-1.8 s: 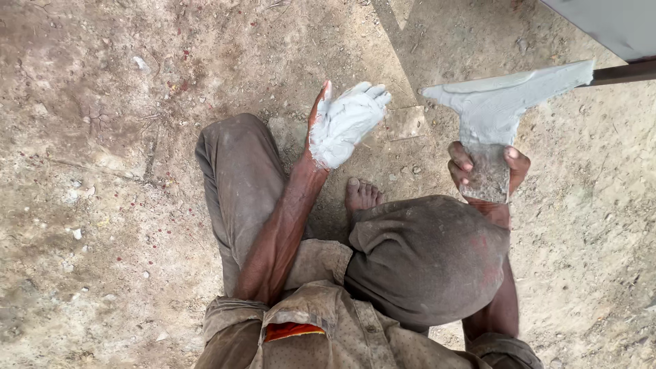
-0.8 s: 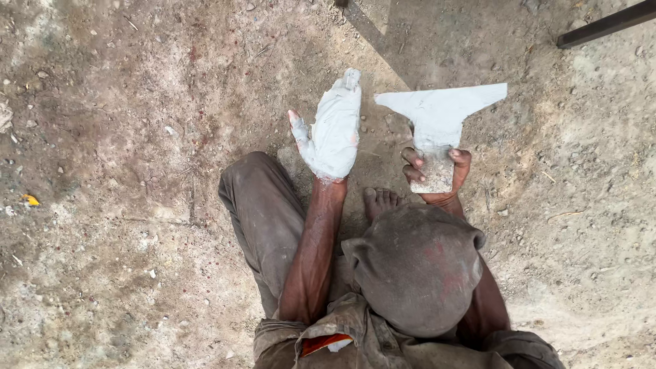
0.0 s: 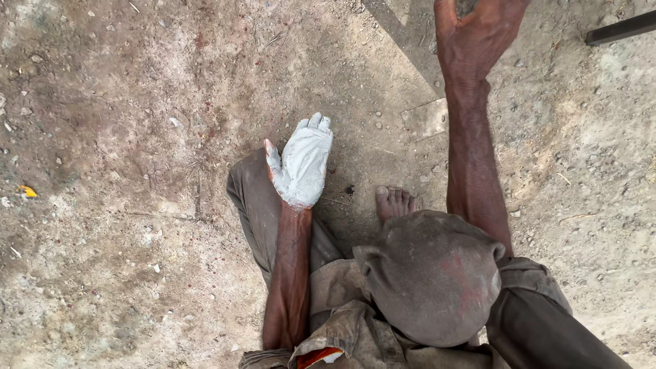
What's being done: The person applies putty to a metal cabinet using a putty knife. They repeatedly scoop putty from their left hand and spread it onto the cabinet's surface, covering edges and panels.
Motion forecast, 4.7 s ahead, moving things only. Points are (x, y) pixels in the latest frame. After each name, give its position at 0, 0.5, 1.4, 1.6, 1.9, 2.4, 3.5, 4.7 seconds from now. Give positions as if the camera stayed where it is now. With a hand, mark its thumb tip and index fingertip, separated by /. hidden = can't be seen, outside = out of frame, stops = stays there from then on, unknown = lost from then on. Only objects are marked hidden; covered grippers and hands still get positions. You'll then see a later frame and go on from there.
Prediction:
T-shaped putty knife: (464, 6) (434, 58) (395, 126) (448, 68) (421, 19) (497, 23) (453, 75) hidden
lump of grey putty: (303, 166) (305, 164) (324, 107) (307, 127) (293, 156) (287, 158) (320, 83) hidden
left hand: (263, 142)/(304, 117) (265, 148)/(306, 123) (273, 91)/(321, 53) (261, 101)/(307, 70) (251, 136)/(290, 108) (247, 138)/(288, 111) (256, 65)/(317, 15) unknown

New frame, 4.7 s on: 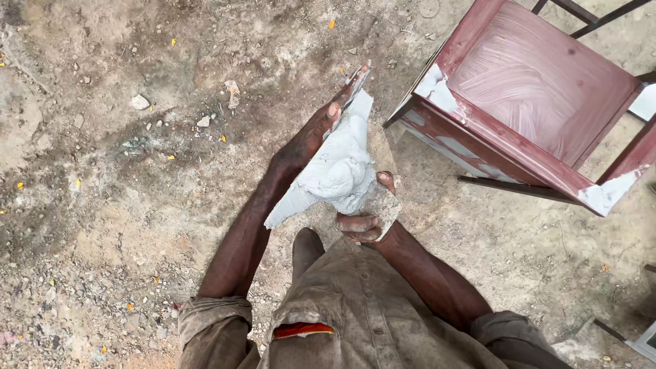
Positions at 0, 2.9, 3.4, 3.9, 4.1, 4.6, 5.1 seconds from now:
T-shaped putty knife: (343, 184) outside outside (391, 24) (395, 18) (377, 16) (405, 22)
lump of grey putty: (336, 172) outside hidden hidden hidden hidden hidden
left hand: (329, 109)/(341, 101) outside outside/(382, 20) (422, 21)/(408, 47) (429, 10)/(414, 38) (422, 15)/(406, 40) (403, 41)/(386, 62)

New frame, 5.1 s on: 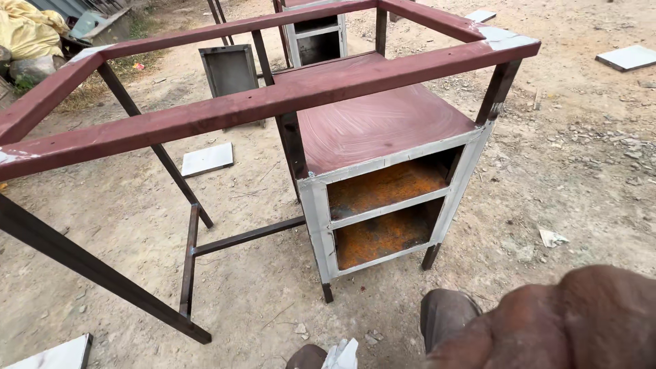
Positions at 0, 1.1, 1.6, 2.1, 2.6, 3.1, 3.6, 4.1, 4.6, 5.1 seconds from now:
T-shaped putty knife: (341, 356) (354, 349) (376, 310) (423, 317) outside (381, 223) (351, 205) (352, 210) (340, 205) (349, 208)
lump of grey putty: hidden outside (276, 317) (320, 325) (357, 302) (333, 359) outside outside outside outside
left hand: (364, 326)/(407, 316) (312, 317)/(352, 301) (251, 306)/(297, 276) (278, 307)/(326, 279) (329, 275)/(361, 277) (306, 328)/(340, 319) (298, 352)/(331, 340) (302, 353)/(334, 342) (299, 361)/(331, 349) (304, 362)/(337, 349)
right hand: outside/(390, 350) outside/(357, 343) (376, 341)/(373, 293) (440, 332)/(426, 307) outside (377, 264)/(395, 226) (344, 229)/(362, 203) (347, 238)/(362, 210) (332, 227)/(348, 200) (343, 232)/(359, 202)

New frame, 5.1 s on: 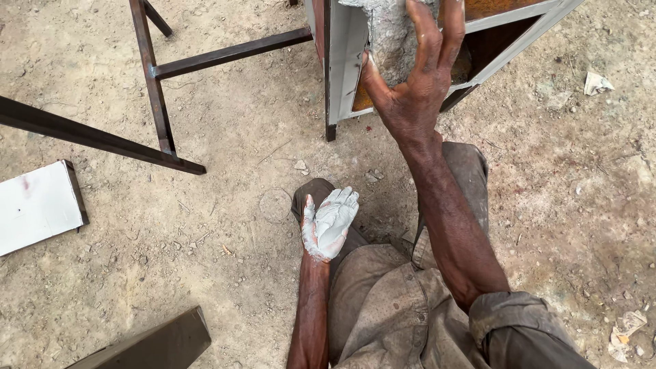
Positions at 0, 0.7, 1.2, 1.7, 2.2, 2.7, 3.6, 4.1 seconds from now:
T-shaped putty knife: (392, 26) (441, 25) (440, 20) (420, 14) (417, 23) (427, 41) (464, 133) (414, 170)
lump of grey putty: (331, 224) (330, 226) (337, 230) (333, 235) (339, 230) (336, 230) (340, 183) (338, 165)
left hand: (306, 199)/(338, 188) (307, 200)/(338, 191) (315, 201)/(346, 192) (311, 208)/(342, 199) (315, 204)/(346, 194) (314, 202)/(345, 193) (300, 165)/(347, 137) (283, 156)/(329, 109)
right hand: (371, 64)/(414, 16) (411, 47)/(465, 14) (417, 50)/(467, 21) (399, 40)/(446, 1) (393, 49)/(442, 8) (408, 70)/(444, 26) (490, 158)/(440, 125) (429, 204)/(419, 160)

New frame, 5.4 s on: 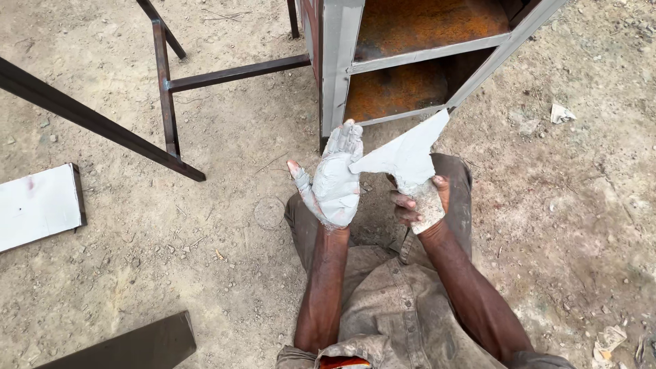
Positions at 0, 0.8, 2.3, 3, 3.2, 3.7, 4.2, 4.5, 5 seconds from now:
T-shaped putty knife: (412, 168) (474, 108) (446, 46) (446, 37) (461, 37) (450, 22) (465, 142) (377, 178) (404, 175)
lump of grey putty: (336, 182) (328, 180) (329, 227) (330, 231) (330, 230) (331, 232) (365, 178) (359, 160) (366, 169)
left hand: (280, 160)/(335, 124) (309, 144)/(340, 143) (309, 201)/(336, 196) (313, 205)/(337, 201) (315, 203)/(338, 200) (316, 205)/(339, 201) (328, 152)/(371, 133) (324, 150)/(355, 125) (351, 140)/(380, 133)
right hand: (440, 178)/(403, 165) (477, 143)/(469, 109) (434, 78)/(464, 37) (430, 68)/(464, 29) (443, 71)/(479, 34) (438, 63)/(470, 24) (486, 172)/(447, 145) (389, 217)/(388, 175) (412, 186)/(403, 166)

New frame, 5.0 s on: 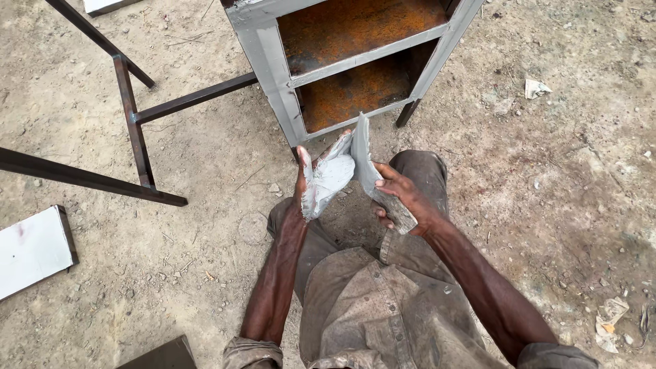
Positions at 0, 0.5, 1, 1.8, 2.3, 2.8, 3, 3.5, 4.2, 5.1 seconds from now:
T-shaped putty knife: (373, 176) (357, 216) (380, 188) (378, 193) (420, 167) (448, 7) (443, 1) outside (432, 1) outside
lump of grey putty: (330, 176) (344, 214) (360, 180) (308, 179) (320, 183) (322, 228) (316, 235) (316, 240) (323, 241) (328, 241)
left hand: (308, 151)/(342, 138) (290, 158)/(341, 138) (266, 147)/(309, 137) (276, 162)/(309, 141) (296, 154)/(325, 154) (304, 201)/(330, 197) (298, 208)/(325, 204) (299, 214)/(325, 210) (307, 216)/(332, 211) (310, 215)/(335, 211)
right hand: (380, 187)/(372, 167) (395, 210)/(360, 221) (411, 192)/(369, 187) (384, 217)/(380, 174) (442, 184)/(409, 171) (439, 49)/(474, 1) (440, 45)/outside (437, 34)/outside (411, 36)/(453, 2) (406, 37)/outside

